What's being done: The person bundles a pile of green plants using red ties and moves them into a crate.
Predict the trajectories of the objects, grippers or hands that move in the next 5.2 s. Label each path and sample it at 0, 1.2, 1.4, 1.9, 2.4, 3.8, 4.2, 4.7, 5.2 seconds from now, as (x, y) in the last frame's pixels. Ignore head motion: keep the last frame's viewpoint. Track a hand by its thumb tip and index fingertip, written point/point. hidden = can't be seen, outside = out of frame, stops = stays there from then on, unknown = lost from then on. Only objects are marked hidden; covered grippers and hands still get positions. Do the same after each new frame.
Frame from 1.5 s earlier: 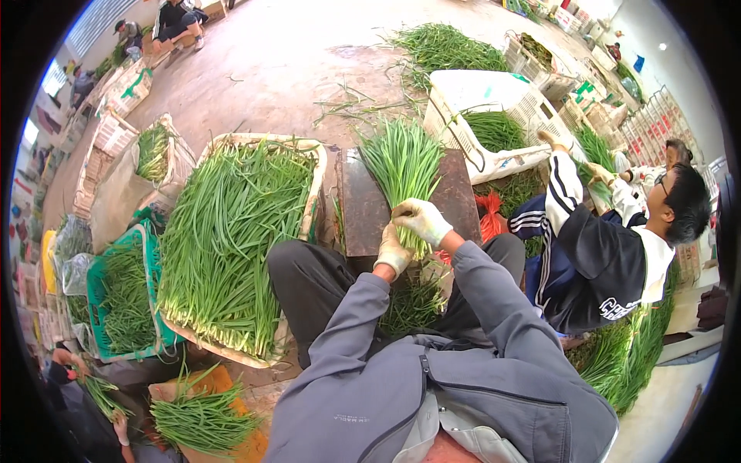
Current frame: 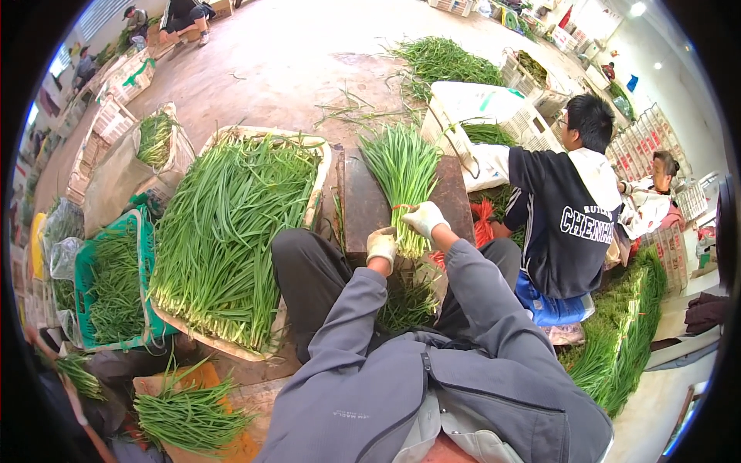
left hand: (389, 237)/(395, 226) (394, 229)/(385, 225) (395, 234)/(384, 227) (383, 231)/(380, 227) (392, 242)/(390, 228) (397, 229)/(372, 210) (400, 228)/(376, 214) (393, 229)/(374, 214) (388, 215)/(357, 207)
right hand: (403, 219)/(407, 221) (409, 225)/(408, 213) (405, 227)/(401, 220) (392, 229)/(389, 226) (448, 273)/(444, 271) (403, 205)/(403, 202) (401, 215)/(404, 213) (412, 209)/(413, 203) (394, 244)/(396, 250)

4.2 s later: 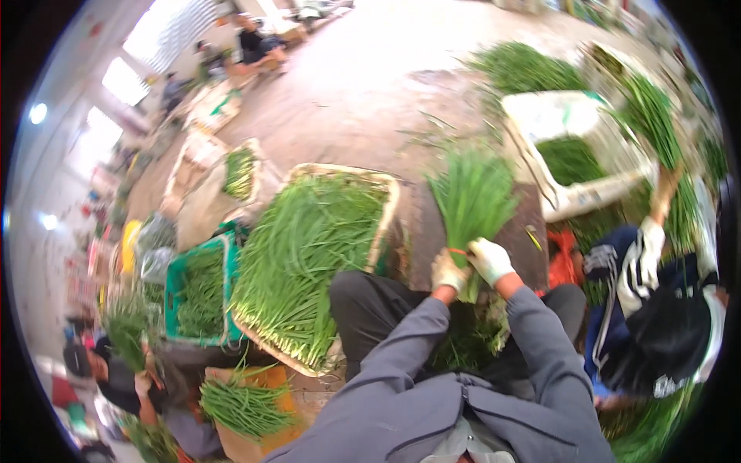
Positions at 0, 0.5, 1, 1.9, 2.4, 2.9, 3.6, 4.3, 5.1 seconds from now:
bundle of green plants with red tie: (469, 220) (466, 223) (458, 223) (468, 216) (488, 213) (500, 195) (468, 230) (472, 216) (464, 225)
left hand: (470, 267)/(447, 251) (461, 268)/(444, 252) (455, 255)/(428, 245) (476, 271)/(458, 252) (493, 281)/(490, 245) (495, 269)/(494, 248) (465, 274)/(462, 261) (474, 272)/(442, 240) (466, 264)/(441, 243)
right hand: (468, 255)/(472, 253) (480, 249)/(483, 241) (458, 285)/(463, 289) (486, 255)/(476, 260) (475, 267)/(480, 242) (483, 282)/(482, 263) (463, 270)/(468, 265) (490, 237)/(488, 241) (458, 284)/(465, 283)

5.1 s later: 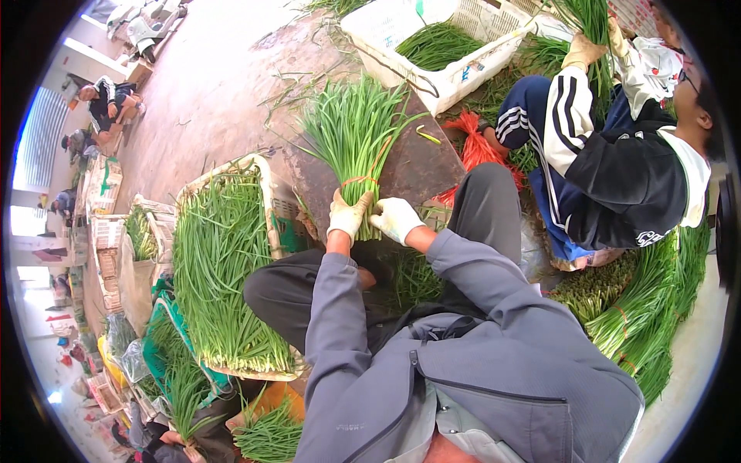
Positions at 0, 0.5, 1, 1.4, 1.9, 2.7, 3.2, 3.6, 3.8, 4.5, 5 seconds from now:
bundle of green plants with red tie: (355, 156) (362, 150) (361, 154) (366, 145) (350, 140) (670, 361) (631, 311) (631, 311) hidden hidden hidden
left hand: (372, 194)/(340, 185) (375, 198)/(350, 188) (369, 201)/(362, 189) (376, 205)/(356, 186) (352, 196)/(345, 191) (587, 364)/(633, 249) (555, 312)/(573, 214) (520, 274)/(533, 211) (416, 285)/(385, 234) (202, 257)/(188, 254) (205, 238)/(187, 240)
right hand: (371, 218)/(380, 213) (372, 230)/(379, 231) (359, 169)/(358, 172) (330, 187)/(331, 183) (325, 189)/(335, 182) (663, 359)/(671, 345) (626, 324)/(632, 337) (641, 318)/(650, 310) (637, 283)/(648, 274) (330, 196)/(329, 183) (337, 209)/(334, 202)

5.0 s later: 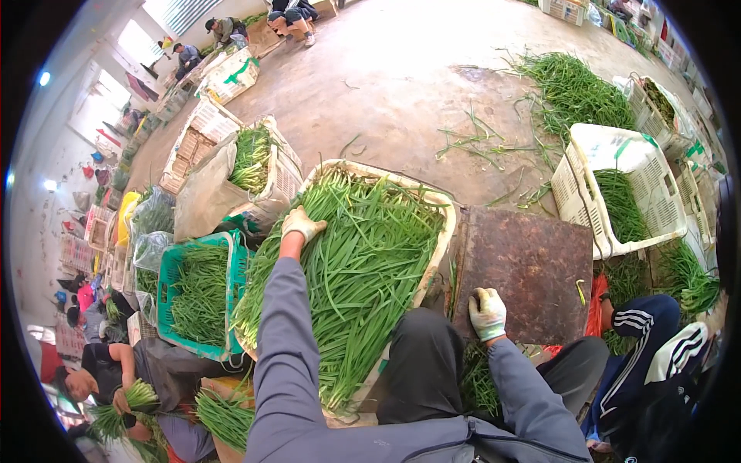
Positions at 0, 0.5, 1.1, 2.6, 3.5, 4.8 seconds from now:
loose bunch of green plants: (318, 208) (314, 210) (317, 267) (353, 220) (406, 192) (506, 312)
left hand: (324, 222)/(300, 205) (316, 227)/(303, 210) (353, 276)/(357, 247) (370, 247)/(393, 232) (395, 258)/(398, 260) (511, 302)/(515, 284)
right hand: (475, 298)/(478, 290) (475, 290)/(480, 282) (394, 278)/(367, 224) (395, 257)/(401, 220) (452, 232)/(456, 218) (511, 384)/(529, 334)

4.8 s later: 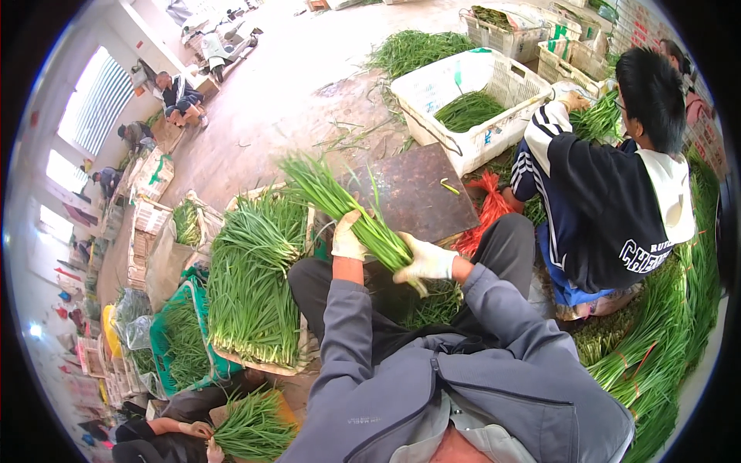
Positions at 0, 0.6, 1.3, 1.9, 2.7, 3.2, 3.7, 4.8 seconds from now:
loose bunch of green plants: (353, 218) (327, 214) (338, 232) (340, 230) (330, 224) (280, 239) stops
left hand: (356, 211)/(359, 201) (348, 219)/(344, 205) (340, 224)/(343, 213) (342, 229)/(346, 214) (345, 221)/(348, 212) (256, 229)/(261, 226) (261, 224)/(263, 222) (254, 224)/(257, 220)
right hand: (399, 271)/(399, 231) (363, 231)/(367, 222) (368, 227)/(365, 218) (368, 237)/(367, 224) (368, 225)/(367, 219) (438, 181)/(432, 185) (396, 193)/(393, 195) (352, 255)/(350, 235)

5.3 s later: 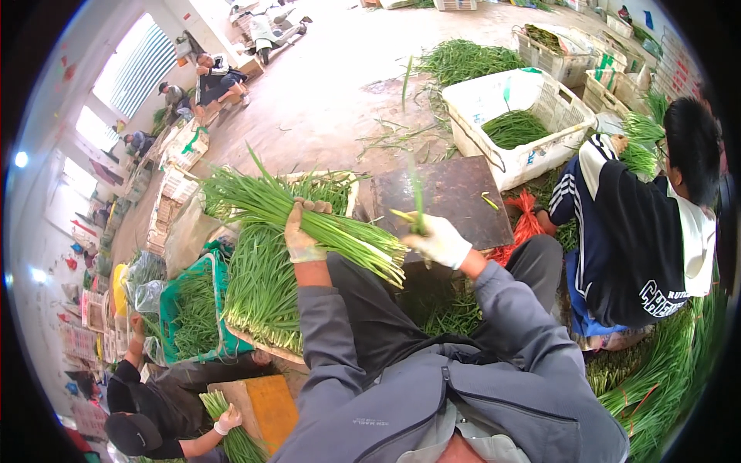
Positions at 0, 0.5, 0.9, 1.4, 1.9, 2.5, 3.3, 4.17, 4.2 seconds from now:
loose bunch of green plants: (313, 223) (308, 235) (307, 226) (319, 228) (319, 235) (319, 240) (313, 242) (332, 220) (334, 223)
left hand: (294, 205)/(297, 202) (278, 219)/(283, 216) (277, 212)/(286, 212) (287, 213)/(290, 209) (290, 224)/(291, 217) (296, 234)/(294, 216) (279, 234)/(277, 221) (348, 203)/(350, 203) (339, 205)/(343, 205)
right hand: (405, 240)/(402, 225) (415, 235)/(412, 221) (426, 252)/(429, 245) (398, 227)/(415, 195) (428, 255)/(427, 256) (403, 248)/(401, 237) (445, 249)/(444, 248) (401, 258)/(399, 252) (412, 264)/(409, 258)

